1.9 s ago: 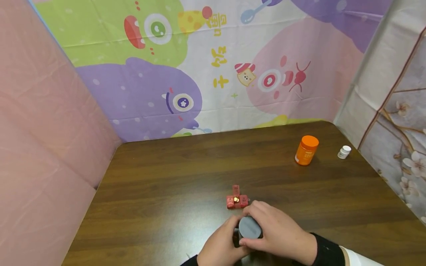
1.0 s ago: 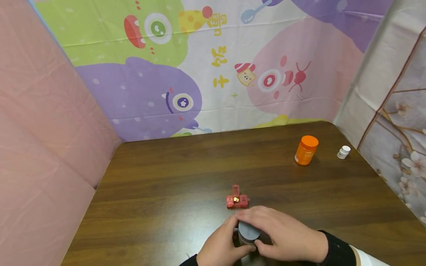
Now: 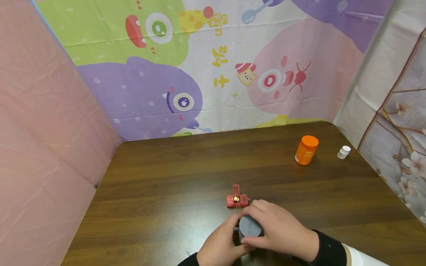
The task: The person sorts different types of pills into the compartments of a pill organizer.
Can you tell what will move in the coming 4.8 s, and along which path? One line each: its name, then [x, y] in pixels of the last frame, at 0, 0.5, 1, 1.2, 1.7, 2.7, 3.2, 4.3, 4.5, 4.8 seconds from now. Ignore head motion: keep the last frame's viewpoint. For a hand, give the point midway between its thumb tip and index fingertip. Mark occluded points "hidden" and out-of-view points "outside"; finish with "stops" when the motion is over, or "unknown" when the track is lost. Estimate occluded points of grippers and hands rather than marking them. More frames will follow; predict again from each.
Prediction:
supplement jar with yellow and white label: [245, 237] [247, 239] [247, 241] [246, 239] [246, 241] [246, 240] [246, 240] [320, 177] [325, 166] [325, 156]
gray jar lid: [250, 227] [250, 230] [249, 232] [249, 230] [249, 233] [249, 231] [249, 230] [326, 162] [333, 152] [333, 143]
left hand: [248, 223] [248, 223] [248, 222] [248, 225] [249, 221] [248, 227] [248, 227] [222, 213] [220, 213] unknown
right hand: [237, 223] [239, 225] [240, 226] [239, 226] [238, 226] [241, 226] [240, 226] [311, 160] [318, 150] [320, 142]

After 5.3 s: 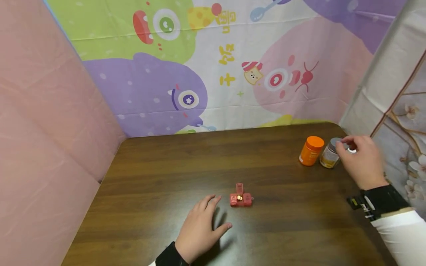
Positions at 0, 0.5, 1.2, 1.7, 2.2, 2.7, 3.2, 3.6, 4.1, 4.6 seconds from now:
left hand: [224, 205] [232, 195] [231, 200] [231, 200] [231, 200] [231, 201] [231, 201] [230, 201] [230, 201] [233, 198]
right hand: [330, 144] [251, 183] [236, 189] [237, 197] [236, 198] [242, 198] [242, 198] [241, 191] [242, 186] [244, 185]

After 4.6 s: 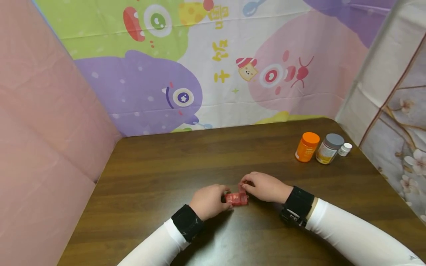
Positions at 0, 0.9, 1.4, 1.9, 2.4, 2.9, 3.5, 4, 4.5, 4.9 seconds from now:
small white pill bottle: [344, 150] [344, 150] [344, 151] [347, 160] [294, 197] [241, 217] [238, 215] [237, 217] [238, 217] [235, 214]
small white bottle cap: [347, 146] [347, 146] [347, 146] [352, 154] [297, 191] [243, 213] [241, 211] [240, 212] [240, 212] [243, 205]
left hand: [228, 196] [209, 193] [207, 195] [206, 198] [225, 207] [240, 212] [238, 208] [236, 210] stops
right hand: [239, 183] [348, 132] [336, 144] [339, 156] [288, 191] [238, 212] [234, 209] [230, 203] [228, 203] [237, 202]

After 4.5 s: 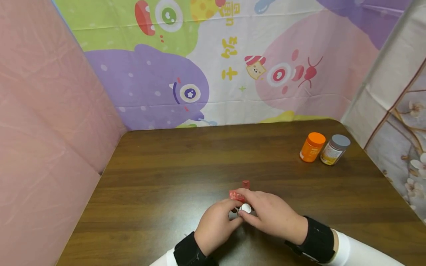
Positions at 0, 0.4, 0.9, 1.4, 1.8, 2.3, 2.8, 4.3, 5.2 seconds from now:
small white pill bottle: [243, 213] [240, 210] [229, 200] [228, 200] [231, 195] [238, 187] [241, 189] [242, 191] [242, 204]
small white bottle cap: [246, 208] [249, 201] [275, 198] [279, 196] stops
left hand: [241, 207] [239, 206] [231, 198] [230, 197] [230, 192] [236, 185] [239, 186] [238, 187] [239, 202]
right hand: [234, 200] [242, 199] [270, 199] [270, 192] [270, 185] [268, 179] unknown

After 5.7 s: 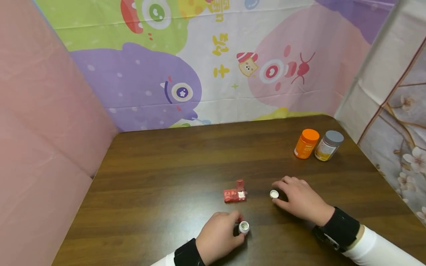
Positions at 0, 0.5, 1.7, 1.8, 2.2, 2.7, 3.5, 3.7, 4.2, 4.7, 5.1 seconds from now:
small white bottle cap: [274, 194] [274, 196] [251, 219] [252, 221] [247, 221] [243, 222] stops
right hand: [267, 190] [267, 194] [246, 216] [245, 215] [241, 215] [237, 218] stops

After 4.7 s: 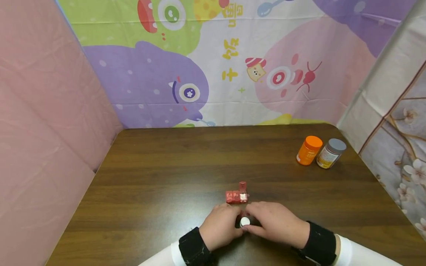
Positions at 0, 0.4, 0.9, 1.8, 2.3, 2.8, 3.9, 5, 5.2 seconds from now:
small white pill bottle: [244, 225] [244, 225] [244, 226] [247, 225] [305, 188] [344, 171] [344, 165] stops
small white bottle cap: [245, 221] [245, 222] [244, 223] [248, 220] [308, 184] [347, 166] [348, 161] stops
left hand: [242, 220] [241, 221] [242, 220] [241, 220] [231, 207] [216, 205] [211, 201] [225, 197] [225, 197]
right hand: [240, 219] [240, 220] [240, 219] [243, 217] [299, 184] [338, 166] [329, 171] [237, 185] [238, 188]

